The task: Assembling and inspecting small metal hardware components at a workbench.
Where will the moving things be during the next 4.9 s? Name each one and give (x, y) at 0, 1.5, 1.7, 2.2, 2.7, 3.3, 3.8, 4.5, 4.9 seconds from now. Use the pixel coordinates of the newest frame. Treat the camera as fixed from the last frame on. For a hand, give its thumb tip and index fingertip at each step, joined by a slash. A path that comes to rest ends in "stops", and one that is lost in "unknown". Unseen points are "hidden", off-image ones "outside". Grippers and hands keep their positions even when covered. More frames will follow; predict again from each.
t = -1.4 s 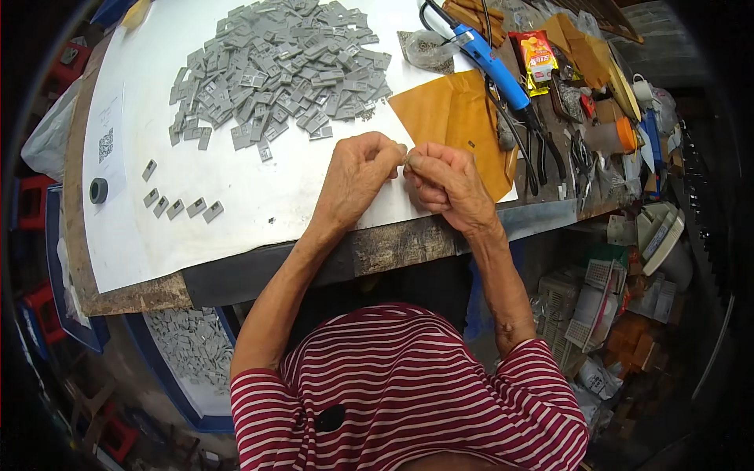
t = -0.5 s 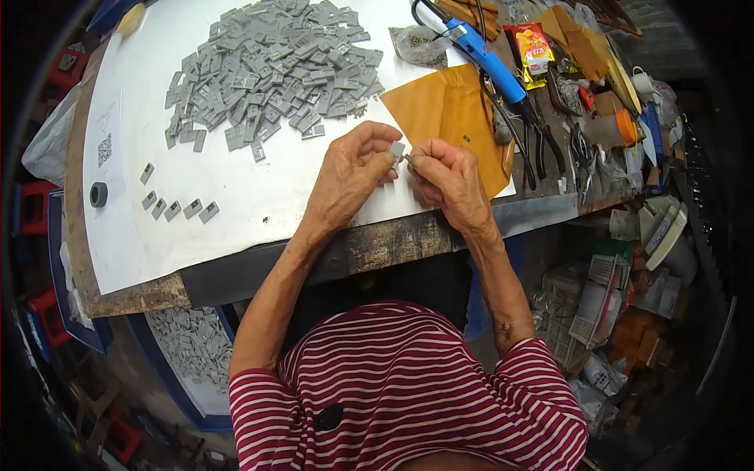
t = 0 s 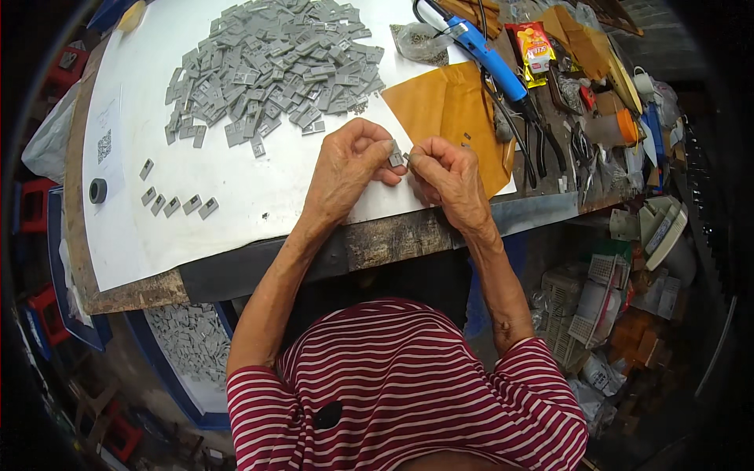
small gray rectangular plate: (396, 155) (402, 157) (403, 158) (408, 160) (414, 157) (332, 147) (172, 167) hidden hidden
tiny metal clip: (405, 157) (406, 158) (407, 159) (412, 163) (417, 158) (345, 141) (178, 160) hidden hidden
left hand: (391, 145)/(392, 144) (394, 152)/(393, 153) (395, 152)/(394, 154) (404, 166)/(407, 150) (404, 166)/(404, 148) (333, 150)/(327, 134) (177, 169)/(169, 166) (172, 149)/(163, 141) (167, 134)/(161, 134)
right hand: (413, 156)/(410, 165) (412, 159)/(411, 168) (412, 159)/(408, 163) (422, 157)/(418, 165) (431, 152)/(417, 155) (434, 159)/(421, 155) (432, 164)/(419, 161) (439, 170)/(427, 167) (435, 178)/(422, 174)

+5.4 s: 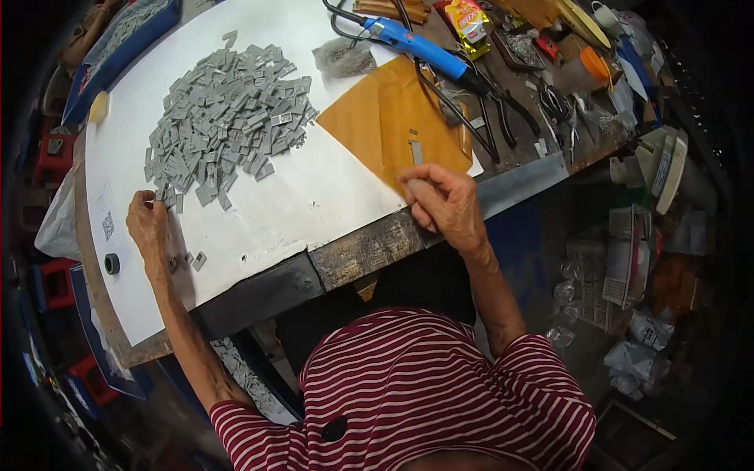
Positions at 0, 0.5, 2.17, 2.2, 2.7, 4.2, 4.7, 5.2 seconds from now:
small gray rectangular plate: hidden hidden (317, 172) (317, 172) (312, 173) (334, 170) stops
tiny metal clip: (412, 131) hidden (361, 163) (361, 163) (355, 167) (366, 167) stops
left hand: (153, 202)/(150, 196) (156, 202)/(152, 198) (341, 168)/(347, 161) (341, 168)/(346, 162) (341, 168)/(339, 173) (329, 178)/(349, 159) (330, 174)/(346, 159) (333, 168)/(339, 158)
right hand: (413, 182)/(401, 180) (422, 129)/(421, 126) (365, 161)/(354, 171) (365, 161)/(354, 171) (361, 161)/(356, 176) (363, 162)/(369, 177) (358, 164)/(363, 173) (363, 161)/(366, 171)

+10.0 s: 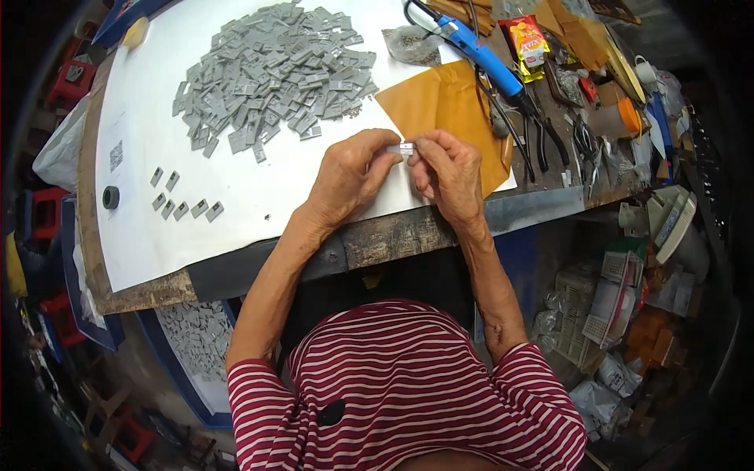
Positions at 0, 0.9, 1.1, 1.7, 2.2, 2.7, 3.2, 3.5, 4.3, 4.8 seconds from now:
small gray rectangular plate: (401, 148) (145, 158) (152, 170) (153, 169) hidden hidden hidden hidden (167, 190) (167, 190)
tiny metal clip: (406, 148) (152, 152) (157, 165) (158, 163) hidden hidden hidden hidden hidden hidden
left hand: (393, 160)/(395, 142) (154, 159)/(150, 153) (154, 172)/(150, 167) (154, 174)/(152, 167) (169, 171)/(166, 168) (179, 170)/(170, 165) (184, 159)/(176, 146) (210, 145)/(200, 127) (280, 158)/(274, 135) (302, 158)/(306, 137)
right hand: (421, 142)/(412, 150) (453, 169)/(442, 165) (448, 181)/(437, 179) (450, 192)/(440, 191) (448, 196)/(438, 194) (450, 198)/(440, 197) (450, 201)/(439, 199) (451, 204)/(441, 202) (452, 211)/(442, 209) (462, 200)/(453, 196)

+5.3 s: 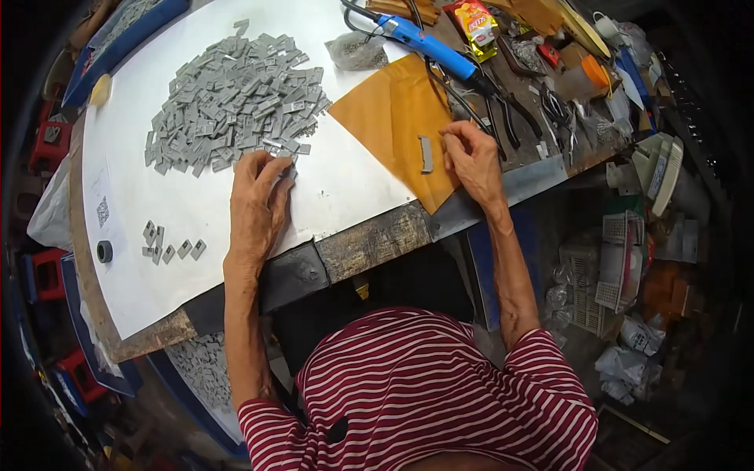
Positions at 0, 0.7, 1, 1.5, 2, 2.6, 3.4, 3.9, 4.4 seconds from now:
right hand: (447, 135)/(442, 134) (433, 137)/(429, 131) (429, 136)/(430, 132) (430, 137)/(431, 132) (429, 139)/(432, 132) (435, 139)/(433, 132) stops

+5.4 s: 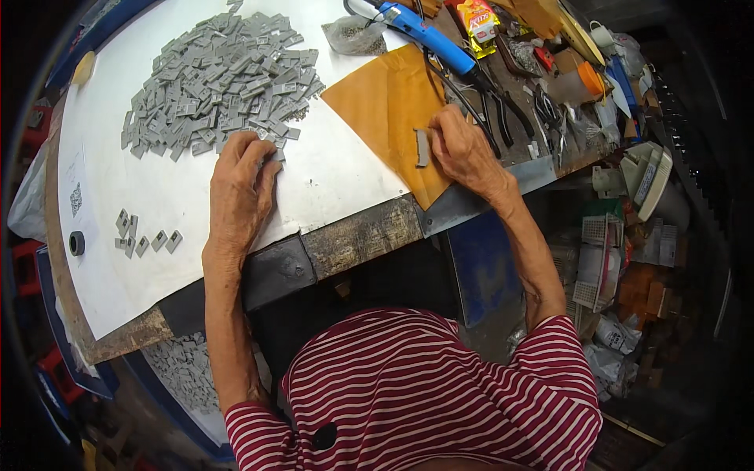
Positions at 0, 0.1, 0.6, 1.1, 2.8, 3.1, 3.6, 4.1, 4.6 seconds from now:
small gray rectangular plate: (277, 155) (277, 155) (277, 155) (277, 155) (276, 158) (274, 163) (284, 156) (301, 172) (292, 164)
tiny metal clip: (416, 130) (416, 130) (416, 130) (416, 130) hidden hidden (331, 169) (315, 165) (321, 161)
right hand: (437, 133)/(438, 125) (442, 134)/(442, 126) (443, 139)/(445, 131) (439, 127)/(433, 112) (438, 143)/(435, 133) (399, 181)/(393, 168) (339, 177)/(331, 166) (321, 166)/(312, 156) (328, 167)/(319, 157)

